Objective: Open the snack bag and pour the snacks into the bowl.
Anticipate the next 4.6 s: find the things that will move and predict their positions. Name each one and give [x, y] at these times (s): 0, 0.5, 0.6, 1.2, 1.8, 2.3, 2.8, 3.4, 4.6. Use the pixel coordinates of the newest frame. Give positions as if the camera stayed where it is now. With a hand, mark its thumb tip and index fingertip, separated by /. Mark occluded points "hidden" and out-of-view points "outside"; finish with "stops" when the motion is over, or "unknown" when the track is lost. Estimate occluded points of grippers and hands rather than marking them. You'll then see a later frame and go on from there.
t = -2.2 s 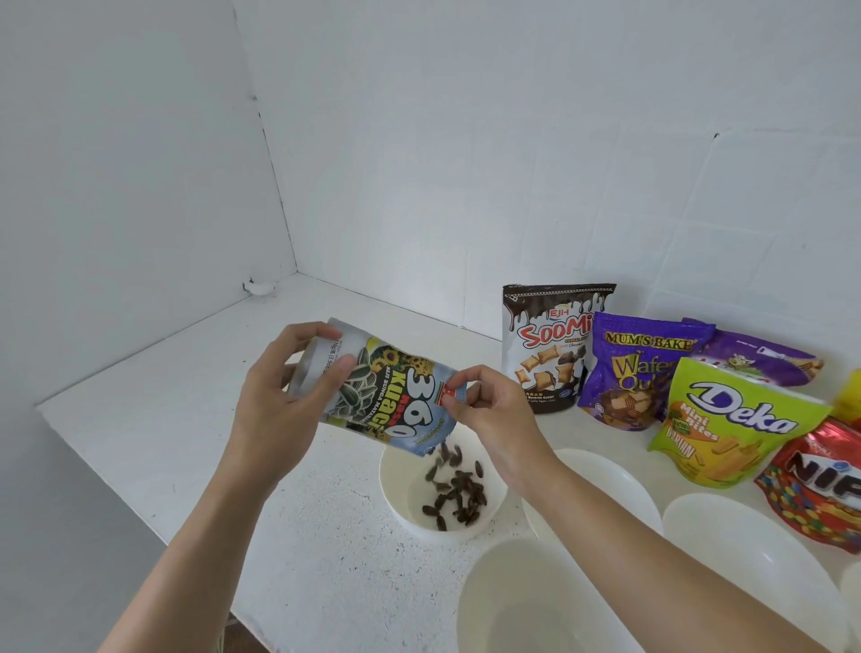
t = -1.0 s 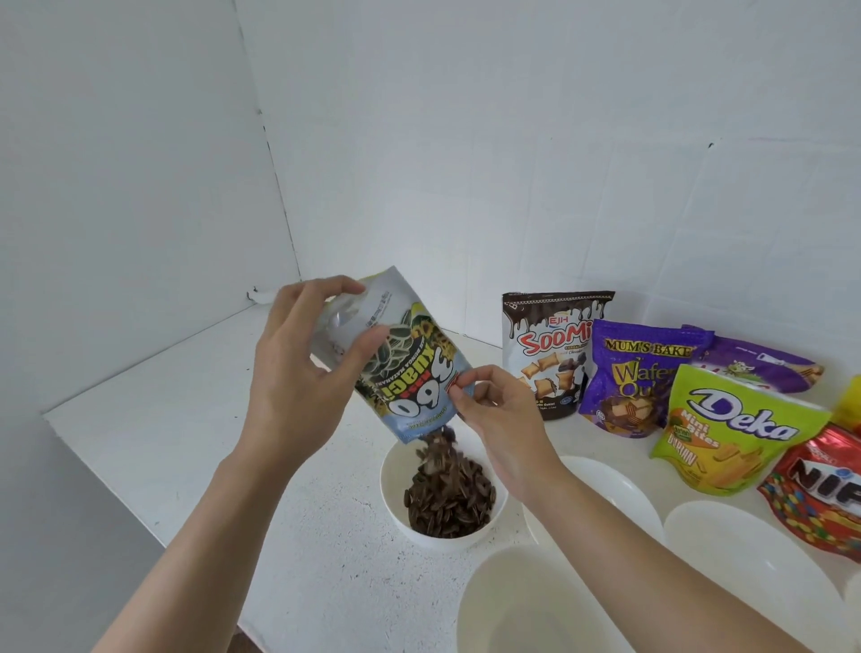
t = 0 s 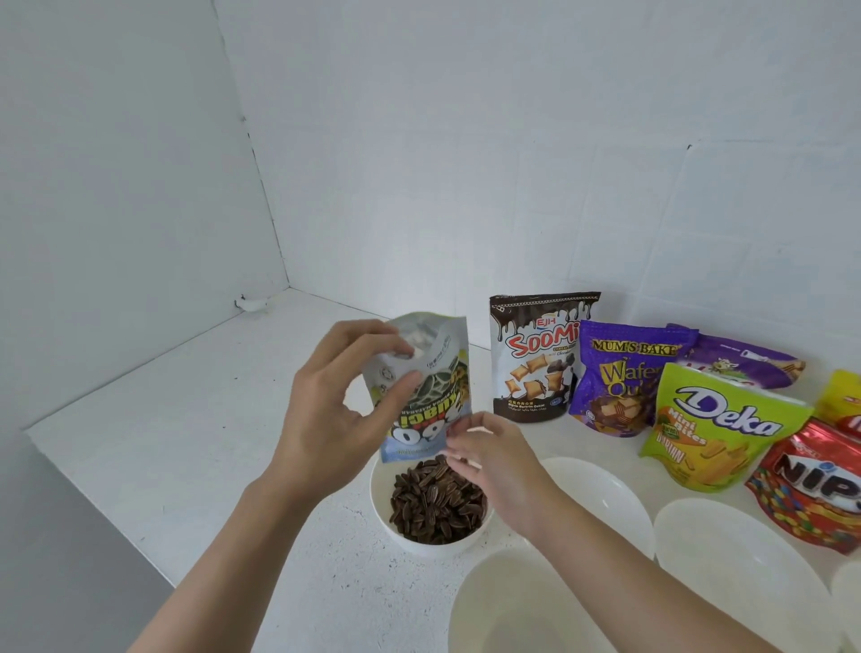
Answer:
360 Kuaci sunflower seed bag with yellow back: [421, 386] [431, 385] [421, 386] [426, 409] [425, 405] [415, 404] [457, 433] [431, 381] [370, 390]
left hand: [411, 371]/[406, 351] [417, 374]/[408, 354] [407, 362]/[398, 346] [412, 383]/[417, 370] [437, 388]/[436, 378] [407, 366]/[391, 366] [418, 392]/[405, 416] [398, 394]/[406, 376] [356, 403]/[345, 381]
right hand: [445, 445]/[453, 438] [453, 458]/[459, 441] [456, 454]/[467, 433] [441, 396]/[462, 344] [430, 397]/[440, 378] [441, 377]/[443, 380] [457, 373]/[467, 373] [476, 385]/[473, 382] [395, 389]/[396, 377]

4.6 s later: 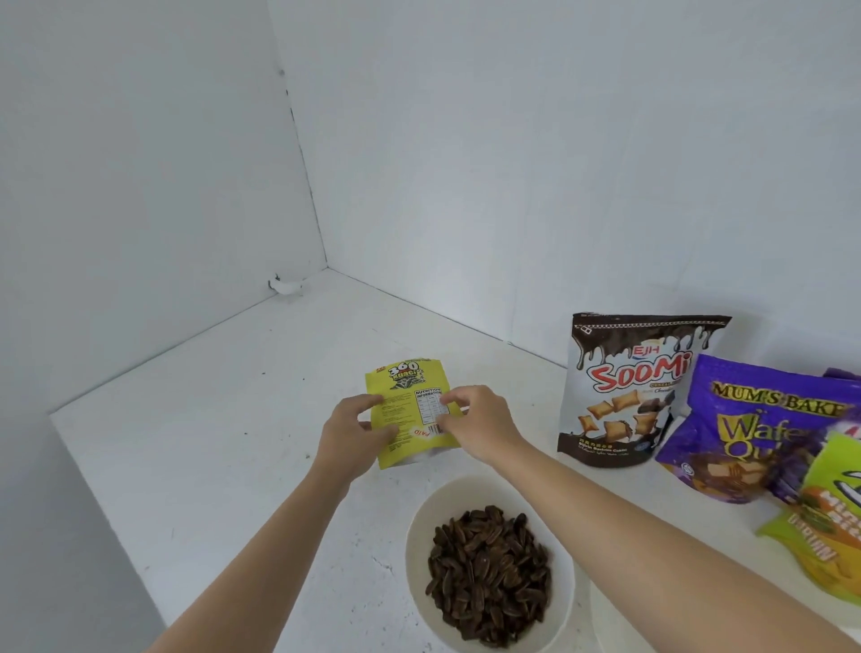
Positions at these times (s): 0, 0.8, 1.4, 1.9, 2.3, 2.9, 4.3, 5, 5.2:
360 Kuaci sunflower seed bag with yellow back: [410, 411] [408, 434] stops
brown and white SooMi snack bag: [632, 389] [639, 394] [619, 367] [511, 330] [293, 494] [256, 576] [249, 611] [259, 598] [256, 606]
left hand: [392, 426]/[381, 396] [602, 331]/[609, 321] [570, 309]/[597, 305] [434, 235]/[449, 214] [164, 370]/[158, 350] [145, 536]/[136, 524] [135, 559]/[133, 554] [135, 562]/[125, 572] [163, 555]/[169, 573]
right hand: [440, 414]/[442, 397] [685, 307]/[681, 311] [690, 305]/[673, 311] [610, 237]/[591, 238] [386, 340]/[381, 322] [333, 458]/[327, 458] [164, 557]/[144, 542] [346, 474]/[343, 478] [342, 471]/[336, 473]

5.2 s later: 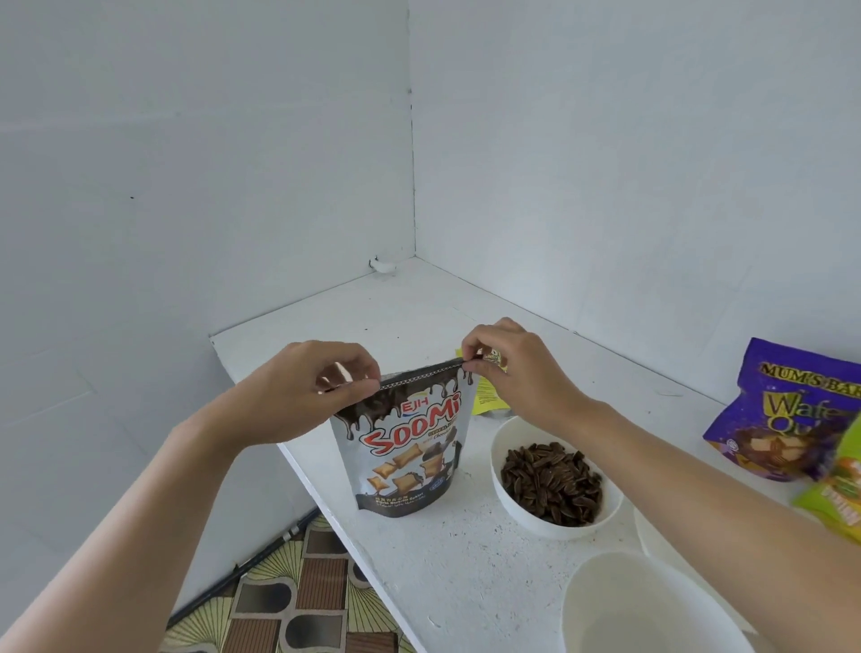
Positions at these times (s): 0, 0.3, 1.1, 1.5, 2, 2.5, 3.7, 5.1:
brown and white SooMi snack bag: [405, 440] [409, 450] [405, 453] [426, 464] [427, 470] [429, 480] [454, 477] [638, 397]
left hand: [373, 380]/[376, 390] [426, 370]/[435, 377] [414, 377]/[427, 375] [431, 384]/[441, 381] [429, 380]/[439, 383] [404, 392]/[428, 386] [393, 398]/[399, 404] [583, 370]/[603, 392]
right hand: [468, 365]/[466, 363] [463, 359]/[459, 360] [437, 368]/[436, 367] [455, 374]/[451, 377] [452, 380]/[448, 378] [454, 401]/[467, 409] [486, 429]/[489, 427] [715, 280]/[702, 317]

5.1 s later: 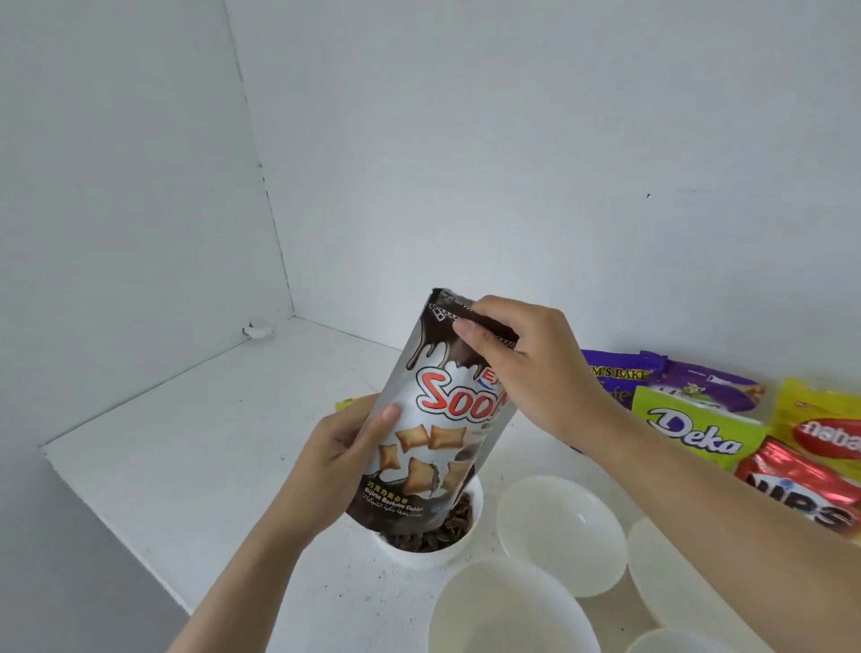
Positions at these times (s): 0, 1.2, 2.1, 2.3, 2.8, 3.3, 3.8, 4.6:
brown and white SooMi snack bag: [433, 420] [491, 469] [467, 450] [468, 456] [487, 439] [495, 454] [508, 440] [543, 398]
left hand: [392, 407]/[416, 421] [435, 444]/[443, 437] [402, 448]/[393, 407] [408, 444]/[401, 406] [430, 414]/[428, 371] [448, 419]/[455, 383] [468, 398]/[476, 359] [534, 340]/[543, 290]
right hand: [461, 318]/[462, 348] [536, 377]/[535, 362] [543, 420]/[558, 396] [538, 440]/[558, 417] [562, 439]/[585, 420] [563, 466]/[586, 450] [569, 465]/[601, 452] [595, 445]/[628, 436]

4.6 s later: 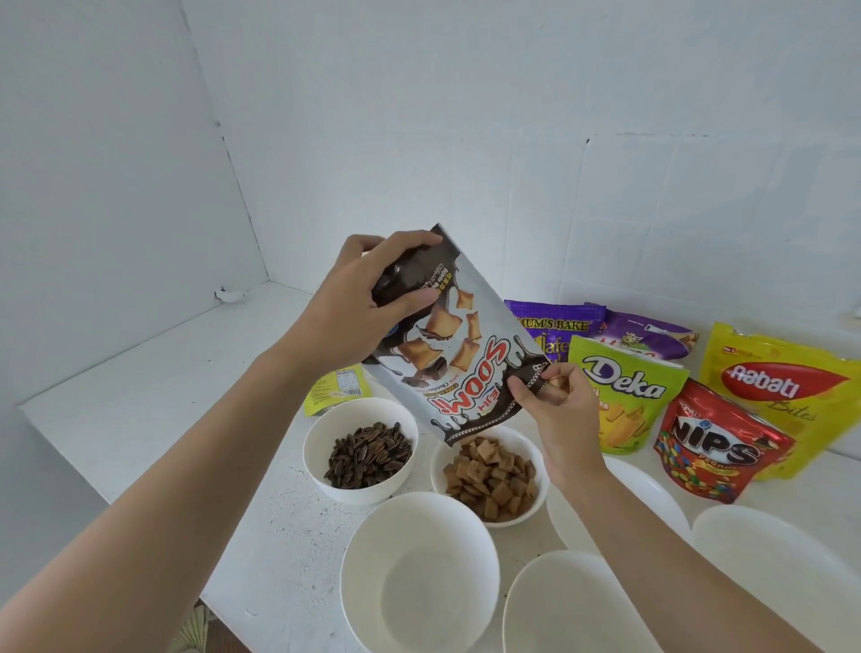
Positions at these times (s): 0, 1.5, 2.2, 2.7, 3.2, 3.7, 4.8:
brown and white SooMi snack bag: [451, 342] [478, 350] [480, 350] [447, 315] [406, 305] [398, 299] [408, 366]
purple Mum's Bake wafer bag: [552, 333] [552, 333] [552, 333] [552, 333] [552, 333] [552, 333] [526, 331]
left hand: [428, 283]/[435, 232] [485, 306]/[448, 317] [425, 318]/[444, 298] [387, 283]/[394, 280] [350, 332]/[345, 312] [363, 331]/[358, 307] [513, 300]/[513, 300]
right hand: [512, 388]/[542, 379] [519, 345]/[551, 319] [536, 302]/[536, 291] [509, 310]/[506, 306] [474, 332]/[474, 316] [445, 320]/[456, 302] [575, 307]/[573, 295]

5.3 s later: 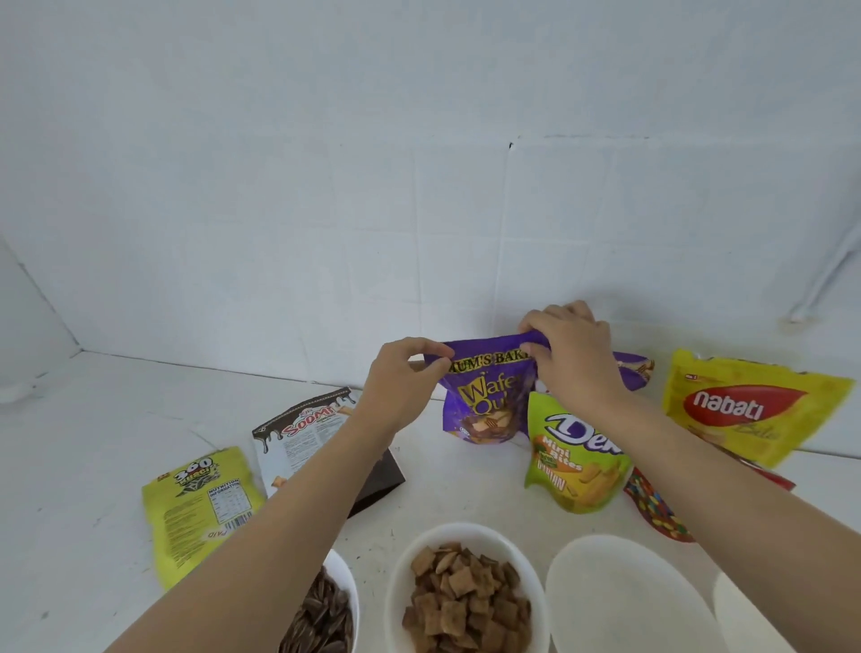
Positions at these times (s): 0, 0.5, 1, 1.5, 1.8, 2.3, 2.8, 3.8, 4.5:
left hand: [441, 354]/[446, 355] [187, 341]/[193, 317] outside outside outside outside outside outside outside
right hand: [525, 339]/[522, 333] [332, 310]/[316, 298] outside outside outside outside outside outside outside

